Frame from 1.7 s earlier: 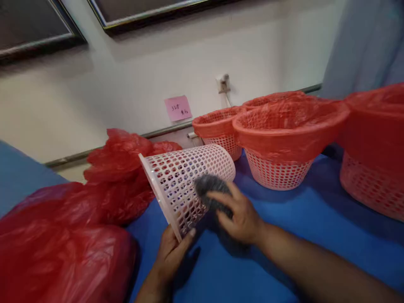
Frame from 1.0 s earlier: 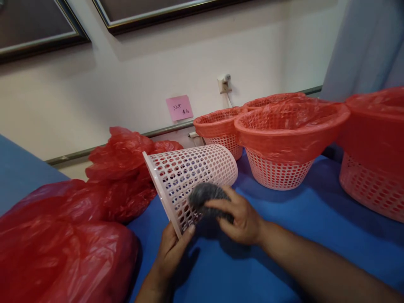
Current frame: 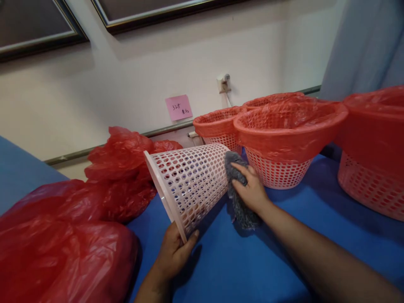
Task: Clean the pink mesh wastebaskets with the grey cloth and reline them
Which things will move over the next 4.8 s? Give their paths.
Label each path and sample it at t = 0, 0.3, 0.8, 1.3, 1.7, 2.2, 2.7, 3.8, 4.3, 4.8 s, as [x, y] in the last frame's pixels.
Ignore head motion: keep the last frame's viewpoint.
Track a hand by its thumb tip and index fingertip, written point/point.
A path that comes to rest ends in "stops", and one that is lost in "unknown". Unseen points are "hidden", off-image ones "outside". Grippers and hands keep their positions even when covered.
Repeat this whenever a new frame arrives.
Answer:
pale pink mesh wastebasket: [189, 183] [188, 185] [191, 180] [191, 176] [190, 177] [187, 177] [187, 176] [183, 179] [183, 177] hidden
grey cleaning cloth: [239, 190] [199, 222] [222, 189] [227, 207] [200, 185] [229, 181] [203, 183] [203, 178] [229, 183] [197, 184]
left hand: [201, 229]/[203, 211] [200, 234]/[203, 213] [204, 226]/[208, 213] [187, 212]/[184, 203] [170, 194]/[179, 186] [171, 200]/[181, 196] [176, 204]/[185, 200] [205, 221]/[211, 203] [191, 215]/[194, 199] unknown
right hand: [234, 182]/[229, 166] [218, 238]/[196, 226] [224, 201]/[215, 183] [225, 199]/[222, 176] [201, 203]/[194, 182] [227, 175]/[226, 158] [210, 197]/[203, 177] [212, 195]/[201, 175] [226, 178]/[223, 163] [209, 203]/[196, 186]

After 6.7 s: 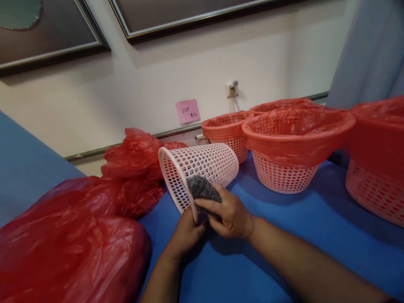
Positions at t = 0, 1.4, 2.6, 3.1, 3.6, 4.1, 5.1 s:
grey cleaning cloth: [204, 193] [205, 193] [238, 187] [209, 186] [206, 188] [204, 194] [236, 189]
right hand: [212, 213]/[197, 199] [212, 215]/[199, 200] [237, 176]/[237, 162] [217, 206]/[207, 190] [216, 208]/[204, 191] [215, 211]/[203, 196] [234, 179]/[233, 164]

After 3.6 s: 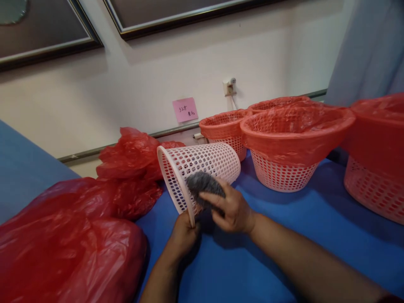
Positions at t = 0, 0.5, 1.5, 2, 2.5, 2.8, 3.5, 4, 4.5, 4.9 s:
grey cleaning cloth: [205, 189] [202, 194] [235, 188] [206, 189] [204, 194] [228, 193] [206, 189] [202, 196] [234, 189] [209, 185]
right hand: [215, 208]/[202, 192] [214, 212]/[202, 196] [233, 178]/[232, 163] [215, 208]/[204, 190] [213, 212]/[201, 194] [228, 185]/[223, 170] [219, 201]/[211, 181] [210, 217]/[197, 199] [235, 175]/[237, 161] [220, 200]/[211, 182]

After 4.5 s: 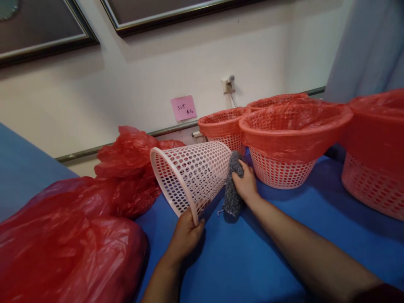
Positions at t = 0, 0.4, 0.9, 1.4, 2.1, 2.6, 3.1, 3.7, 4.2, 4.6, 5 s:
pale pink mesh wastebasket: [192, 176] [194, 175] [198, 175] [193, 177] [195, 177] [197, 174] [200, 175] [198, 174] [199, 175] [199, 174] [191, 179]
grey cleaning cloth: [233, 187] [208, 183] [200, 195] [236, 182] [236, 185] [209, 180] [202, 191] [204, 188] [215, 178] [208, 180] [240, 184]
left hand: [208, 218]/[210, 201] [201, 213]/[200, 200] [210, 220]/[211, 209] [205, 225]/[212, 203] [204, 217]/[204, 203] [197, 211]/[198, 200] [212, 221]/[214, 203] [209, 222]/[217, 205] [199, 210]/[202, 202] [197, 212]/[200, 202] [182, 209]/[183, 203]
right hand: [234, 173]/[235, 159] [219, 197]/[210, 180] [211, 215]/[198, 198] [234, 173]/[233, 158] [236, 170]/[235, 156] [218, 197]/[208, 181] [210, 216]/[197, 201] [216, 204]/[205, 186] [222, 193]/[214, 175] [219, 198]/[207, 181] [240, 169]/[238, 158]

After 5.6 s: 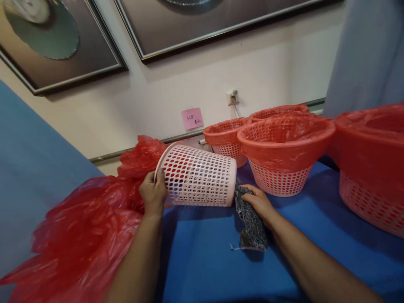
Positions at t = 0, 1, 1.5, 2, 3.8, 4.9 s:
grey cleaning cloth: [250, 221] [237, 232] [236, 200] [232, 194] [229, 226] [231, 207]
left hand: [161, 170]/[165, 176] [210, 166]/[209, 157] [216, 170]/[214, 158] [218, 167]/[214, 156] stops
right hand: [242, 197]/[236, 189] [230, 219]/[217, 207] [234, 193]/[233, 177] [231, 186]/[234, 173] [219, 213]/[215, 201] [233, 203]/[226, 195]

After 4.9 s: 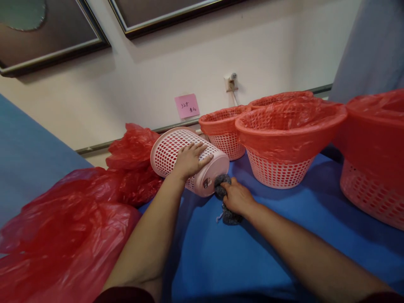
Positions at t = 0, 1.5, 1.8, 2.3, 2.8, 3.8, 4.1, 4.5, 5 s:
grey cleaning cloth: [227, 200] [229, 205] [216, 200] [228, 196] [224, 219] [227, 222] [231, 188] [231, 199] [231, 189]
left hand: [212, 156]/[207, 146] [210, 157]/[206, 146] [208, 159]/[203, 148] [207, 160]/[202, 149] [207, 160]/[202, 148] [206, 159]/[201, 147] [207, 159]/[201, 147] [206, 160]/[201, 148] [207, 168]/[200, 149]
right hand: [228, 196]/[222, 187] [225, 191]/[225, 181] [218, 197]/[211, 182] [227, 182]/[228, 173] [217, 201]/[213, 193] [216, 209]/[211, 199] [228, 180]/[230, 166] [227, 185]/[225, 172] [229, 181]/[226, 166]

